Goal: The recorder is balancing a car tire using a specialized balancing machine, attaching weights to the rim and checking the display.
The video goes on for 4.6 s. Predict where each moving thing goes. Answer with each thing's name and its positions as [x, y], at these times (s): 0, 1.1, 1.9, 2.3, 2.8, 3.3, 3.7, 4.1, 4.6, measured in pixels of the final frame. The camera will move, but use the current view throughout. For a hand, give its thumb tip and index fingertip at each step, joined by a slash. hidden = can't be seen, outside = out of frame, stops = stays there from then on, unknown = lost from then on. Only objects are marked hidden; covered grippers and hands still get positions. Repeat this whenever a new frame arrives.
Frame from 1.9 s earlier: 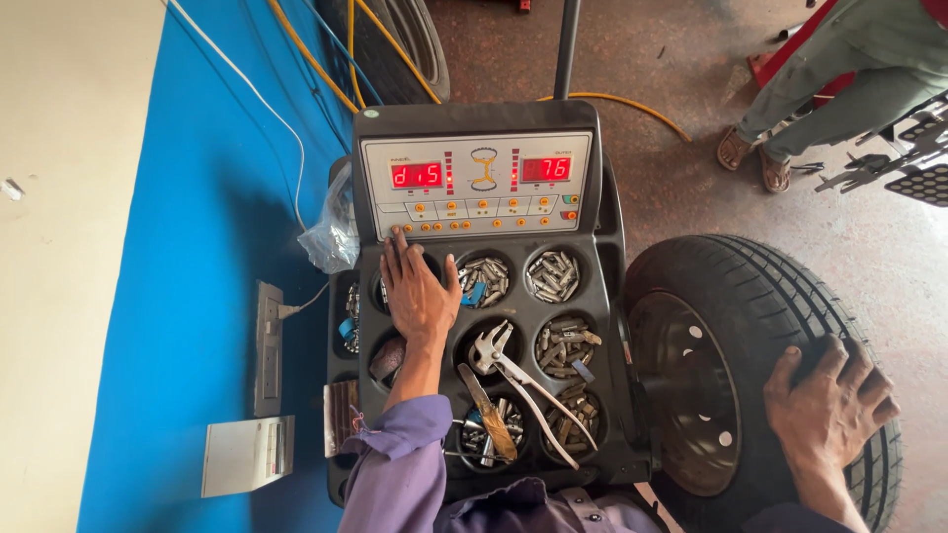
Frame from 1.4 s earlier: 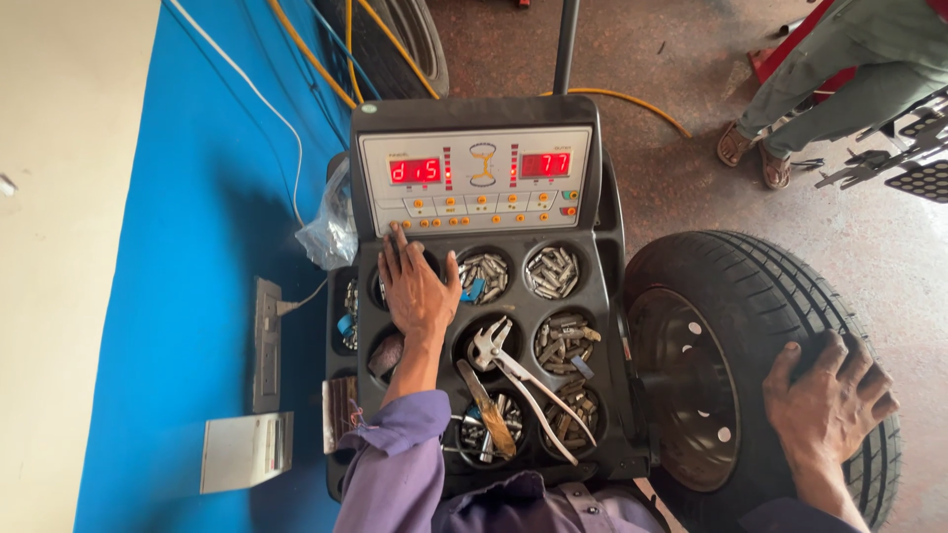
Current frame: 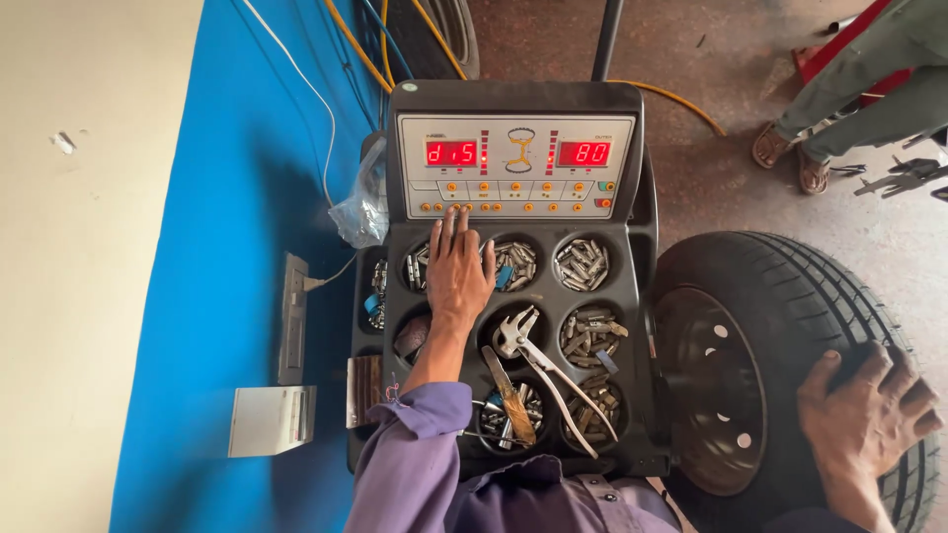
left hand: [491, 245]/[473, 237] [502, 248]/[487, 242] [501, 247]/[480, 236] [504, 249]/[487, 239] [511, 251]/[495, 243] stops

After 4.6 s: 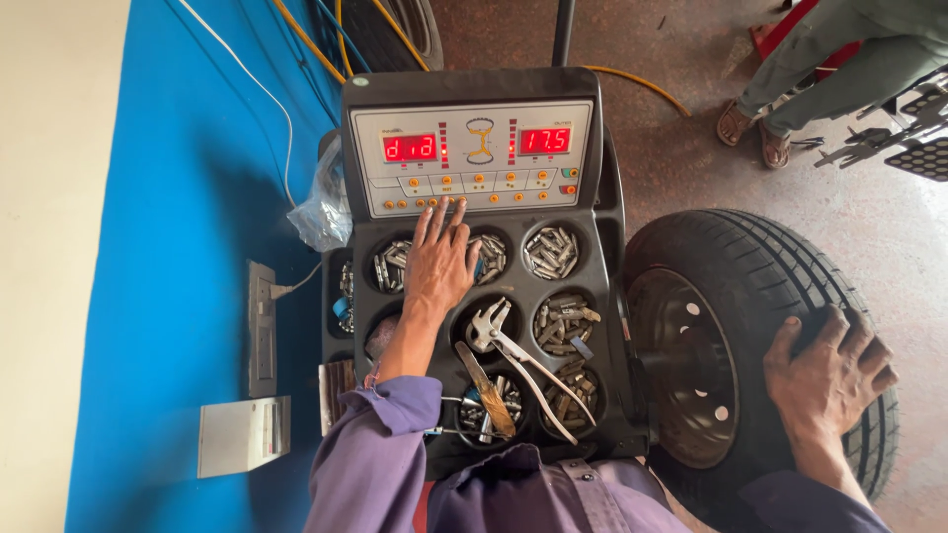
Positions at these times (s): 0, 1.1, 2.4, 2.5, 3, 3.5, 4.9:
left hand: [478, 240]/[462, 228] [477, 238]/[462, 227] [493, 268]/[475, 239] unknown
right hand: [792, 328]/[835, 321] [791, 322]/[839, 312] outside unknown

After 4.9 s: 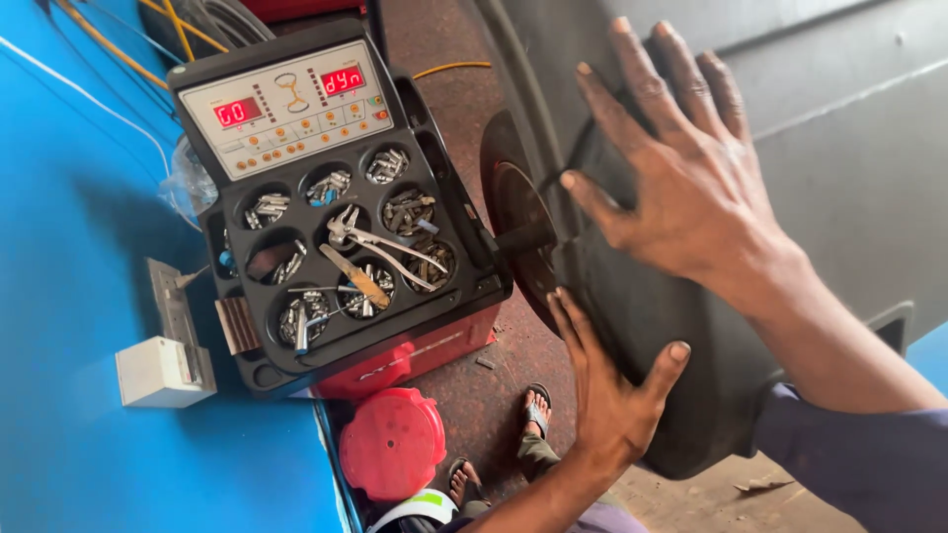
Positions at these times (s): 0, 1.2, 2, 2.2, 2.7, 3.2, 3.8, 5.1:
black wheel guard hood: [741, 192] [742, 185] [713, 191] [721, 213] [737, 242] [737, 230] [691, 227] [662, 233]
left hand: [686, 347]/[557, 292] [695, 358]/[589, 274] [686, 348]/[578, 260] [688, 351]/[589, 262] [692, 363]/[583, 275] [699, 366]/[591, 280] [708, 361]/[598, 267] [675, 376]/[585, 251]
right hand: [573, 182]/[586, 67] [573, 227]/[575, 156] [572, 227]/[571, 156] [575, 228]/[572, 157] [573, 237]/[570, 165] [576, 238]/[577, 168] [580, 230]/[586, 159] [546, 212]/[538, 156]

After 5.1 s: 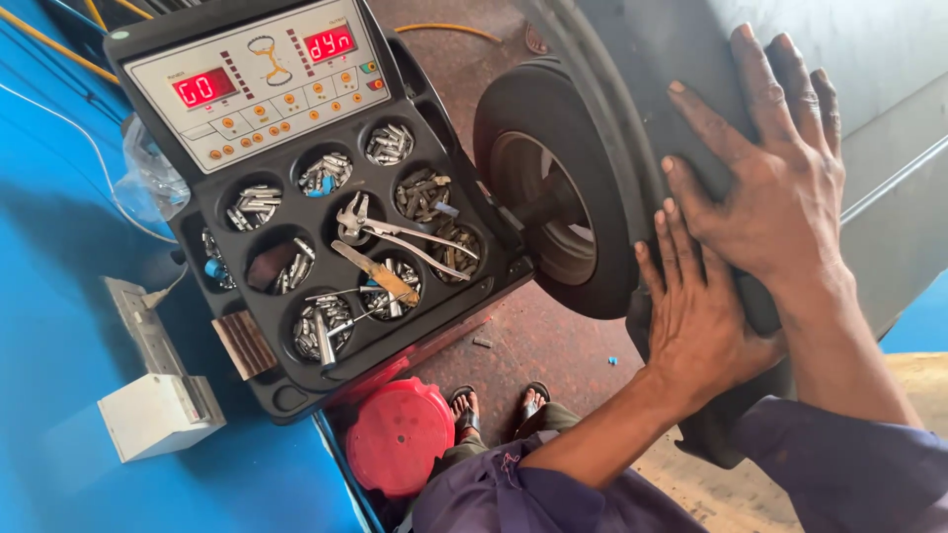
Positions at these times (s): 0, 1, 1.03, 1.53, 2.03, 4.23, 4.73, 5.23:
car tire on steel rim: [555, 192] [555, 192] [555, 192] [555, 192] [555, 192] [613, 160] [636, 143] [647, 144]
black wheel guard hood: [778, 178] [785, 187] [785, 186] [796, 174] [795, 167] hidden hidden hidden
left hand: [798, 326]/[692, 206] [799, 325]/[698, 204] [799, 325]/[697, 203] [787, 335]/[690, 212] [764, 359]/[645, 255] [658, 221]/[597, 237] [676, 154]/[586, 164] [692, 185]/[598, 182]

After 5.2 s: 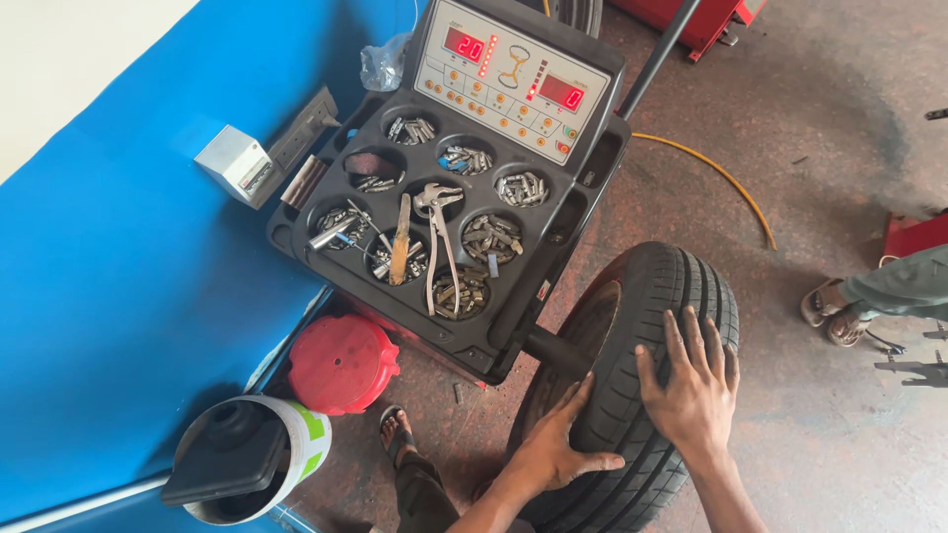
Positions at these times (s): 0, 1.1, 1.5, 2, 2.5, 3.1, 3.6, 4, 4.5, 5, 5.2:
car tire on steel rim: [625, 391] [626, 364] stops
metal wheel weight pliers: [440, 237] [444, 224] [478, 258] [536, 348] [544, 349] [529, 361] [511, 346] [537, 346] [673, 319] [685, 320] [679, 314]
small clip-on wheel weight: hidden hidden hidden hidden hidden hidden [334, 203] [375, 206] [519, 271] [583, 314] [585, 311]
left hand: [623, 473]/[583, 375] [321, 238]/[323, 232] [351, 217]/[349, 201] [345, 215]/[342, 199] [353, 225]/[352, 213] [348, 212]/[346, 202] [350, 214]/[347, 206] [376, 223]/[385, 231] [525, 293]/[531, 291] [590, 331]/[588, 330] [592, 327]/[591, 328]
right hand: [641, 351]/[672, 311] [406, 266]/[446, 218] [443, 296]/[476, 255] [498, 388]/[534, 353] [513, 391]/[545, 355] [504, 400]/[535, 363] [485, 382]/[511, 348] [504, 374]/[530, 345] [642, 383]/[636, 325] [682, 370]/[684, 319] [676, 360]/[674, 312]

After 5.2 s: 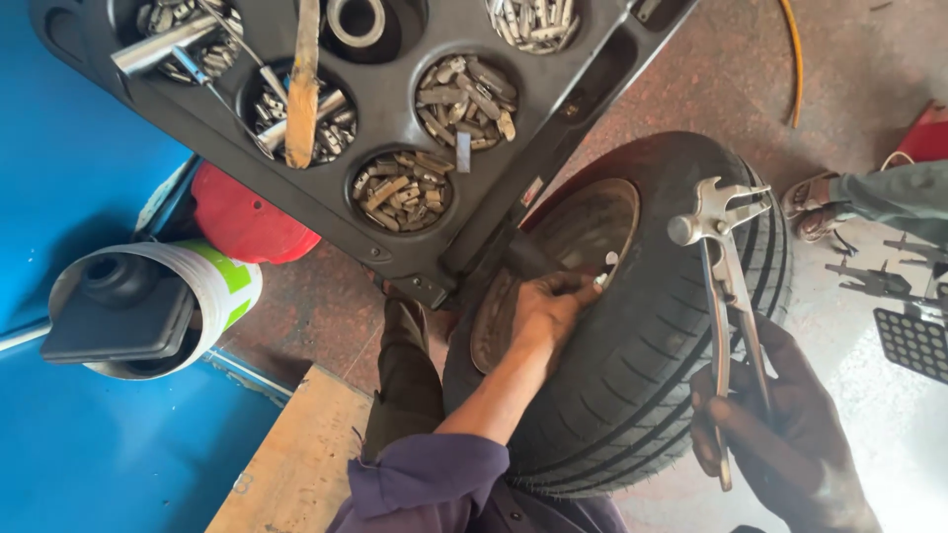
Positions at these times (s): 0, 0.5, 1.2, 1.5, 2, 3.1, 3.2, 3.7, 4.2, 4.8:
metal wheel weight pliers: [727, 296] [732, 212] [640, 203] [613, 203] [597, 194] [571, 81] [576, 101] [604, 256] outside hidden
small clip-on wheel weight: [600, 280] [599, 280] [594, 257] [586, 251] [579, 243] [576, 256] [576, 256] [576, 256] [576, 256] hidden
left hand: [597, 284]/[593, 277] [593, 292]/[589, 284] [595, 277]/[586, 275] [590, 280]/[560, 278] [587, 279]/[559, 284] [505, 279]/[528, 278] [504, 275]/[526, 275] [495, 275]/[527, 282] [410, 40]/[393, 17] outside
right hand: [723, 405]/[735, 314] [741, 303]/[769, 218] [711, 209]/[676, 169] [675, 192]/[626, 188] [653, 184]/[616, 190] [728, 206]/[647, 194] [777, 230]/[705, 218] [703, 254]/[631, 238] [573, 305]/[626, 208] outside

